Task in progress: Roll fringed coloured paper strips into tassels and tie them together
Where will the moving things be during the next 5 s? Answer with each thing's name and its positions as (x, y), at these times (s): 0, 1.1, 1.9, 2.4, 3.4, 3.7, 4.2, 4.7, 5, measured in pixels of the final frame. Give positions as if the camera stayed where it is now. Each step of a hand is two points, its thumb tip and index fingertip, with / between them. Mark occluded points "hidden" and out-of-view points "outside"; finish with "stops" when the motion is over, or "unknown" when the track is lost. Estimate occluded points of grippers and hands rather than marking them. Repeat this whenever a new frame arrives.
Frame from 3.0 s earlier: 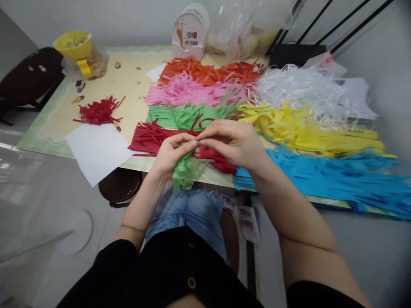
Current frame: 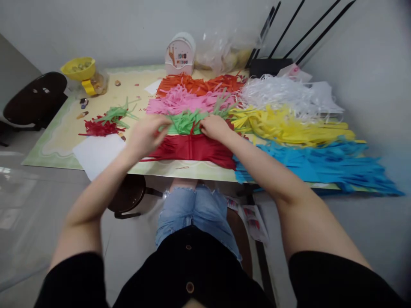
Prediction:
green fringed paper strip: (187, 123) (195, 119) (205, 114) (216, 108) (215, 108) (217, 109) (219, 116) (216, 114) (215, 114)
right hand: (202, 128)/(201, 128) (200, 130)/(193, 126) (174, 133)/(179, 128) (217, 119)/(214, 102) (243, 105)/(235, 97) (245, 111)/(239, 105) (260, 120)/(239, 113) (224, 120)/(234, 119) (234, 111)/(232, 110)

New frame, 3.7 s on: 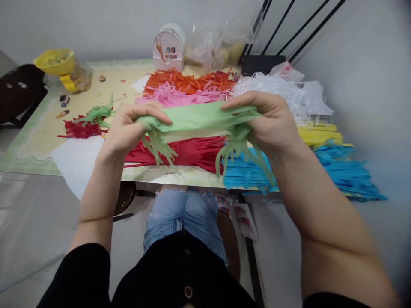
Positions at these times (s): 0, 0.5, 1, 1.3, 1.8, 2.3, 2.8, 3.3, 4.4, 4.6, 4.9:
green fringed paper strip: (195, 119) (198, 126) (195, 124) (194, 124) (195, 126) (196, 127) (194, 126) (196, 130) (192, 140) (197, 143) (199, 146)
left hand: (161, 124)/(166, 126) (182, 134)/(170, 127) (178, 130)/(168, 129) (168, 118)/(167, 123) (177, 129)/(161, 137) (177, 130)/(169, 129) (171, 125)/(167, 131) (180, 132)/(164, 138) (174, 149)/(174, 152) (188, 151)/(187, 149) (190, 139)/(187, 141)
right hand: (227, 120)/(220, 113) (243, 130)/(219, 123) (205, 129)/(216, 128) (214, 120)/(213, 118) (216, 128)/(219, 132) (213, 128)/(221, 125) (217, 125)/(215, 126) (212, 131)/(211, 123) (214, 139)/(207, 143) (211, 151)/(200, 156) (208, 154)/(198, 140)

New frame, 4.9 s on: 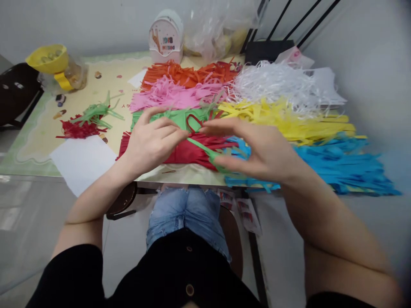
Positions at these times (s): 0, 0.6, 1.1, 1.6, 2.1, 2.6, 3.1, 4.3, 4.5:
green fringed paper strip: (198, 145) (207, 157) (190, 140) (200, 156) (199, 160) (196, 173) (180, 176) (192, 173) (191, 171)
left hand: (188, 138)/(186, 140) (189, 146)/(199, 138) (171, 120)/(177, 124) (193, 130)/(191, 136) (194, 135)/(192, 141) (197, 142)/(195, 147) (180, 147)/(179, 150) (200, 149)/(192, 149) (197, 148)/(188, 147)
right hand: (207, 153)/(197, 139) (201, 144)/(196, 146) (242, 127)/(234, 130) (262, 116)/(250, 113) (259, 126)/(254, 126) (260, 125)/(255, 124) (258, 125)/(253, 123) (291, 119)/(288, 111) (287, 124)/(286, 126)

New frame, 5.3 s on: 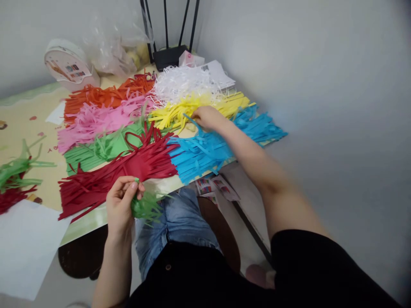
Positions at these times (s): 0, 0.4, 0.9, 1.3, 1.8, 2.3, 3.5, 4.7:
green fringed paper strip: (145, 204) (146, 202) (145, 205) (144, 204) (143, 207) (144, 208) (142, 207) (131, 180)
left hand: (139, 182)/(135, 181) (140, 182)/(137, 181) (136, 183)/(134, 183) (134, 185)/(132, 185) (133, 187)/(132, 186) (133, 189)/(133, 187) (131, 189)/(132, 187) (122, 171)/(124, 171)
right hand: (197, 119)/(191, 117) (191, 122)/(188, 122) (191, 125)/(189, 122) (193, 126)/(187, 122) (188, 127)/(186, 127) (185, 129)/(185, 128) (189, 127)/(186, 125) (121, 169)/(124, 161)

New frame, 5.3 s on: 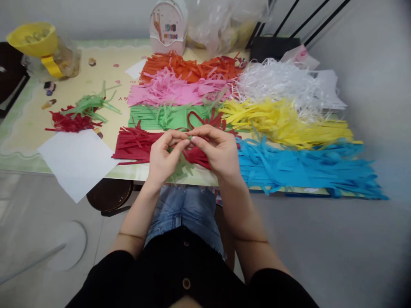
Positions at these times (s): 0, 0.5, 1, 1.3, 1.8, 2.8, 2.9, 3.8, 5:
green fringed paper strip: (181, 164) (175, 172) (166, 174) (54, 102) (89, 107) stops
pink fringed paper strip: (179, 90) (179, 90) (179, 90) (179, 90) (179, 90) (179, 89) (179, 89) (179, 86) (153, 69)
left hand: (193, 139)/(185, 141) (183, 151)/(180, 154) (169, 160)/(165, 164) (65, 94)/(49, 90) (165, 100)/(173, 97) (174, 88)/(175, 90) (175, 89)/(175, 90) (172, 84)/(177, 84) (135, 57)/(140, 67)
right hand: (189, 138)/(187, 137) (176, 153)/(178, 152) (169, 146)/(172, 143) (189, 108)/(188, 108) (193, 101)/(192, 103) (176, 107)/(176, 101) (176, 107)/(177, 99) unknown

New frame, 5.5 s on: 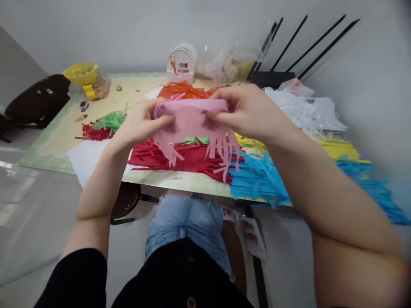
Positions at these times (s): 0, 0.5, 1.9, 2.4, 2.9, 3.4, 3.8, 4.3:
pink fringed paper strip: (190, 118) (198, 131) (203, 135) (205, 130) (204, 131) (204, 135) (202, 130) (199, 133)
left hand: (168, 118)/(165, 117) (170, 130)/(178, 128) (189, 138)/(171, 136) (179, 128)/(178, 130) (190, 138)/(175, 139) (189, 138)/(181, 137) (178, 131)/(177, 137) (183, 136)/(174, 135)
right hand: (203, 111)/(202, 114) (226, 119)/(211, 128) (218, 136)/(230, 138) (227, 125)/(227, 129) (218, 134)/(218, 125) (218, 134)/(222, 135) (223, 130)/(221, 130) (216, 136)/(214, 132)

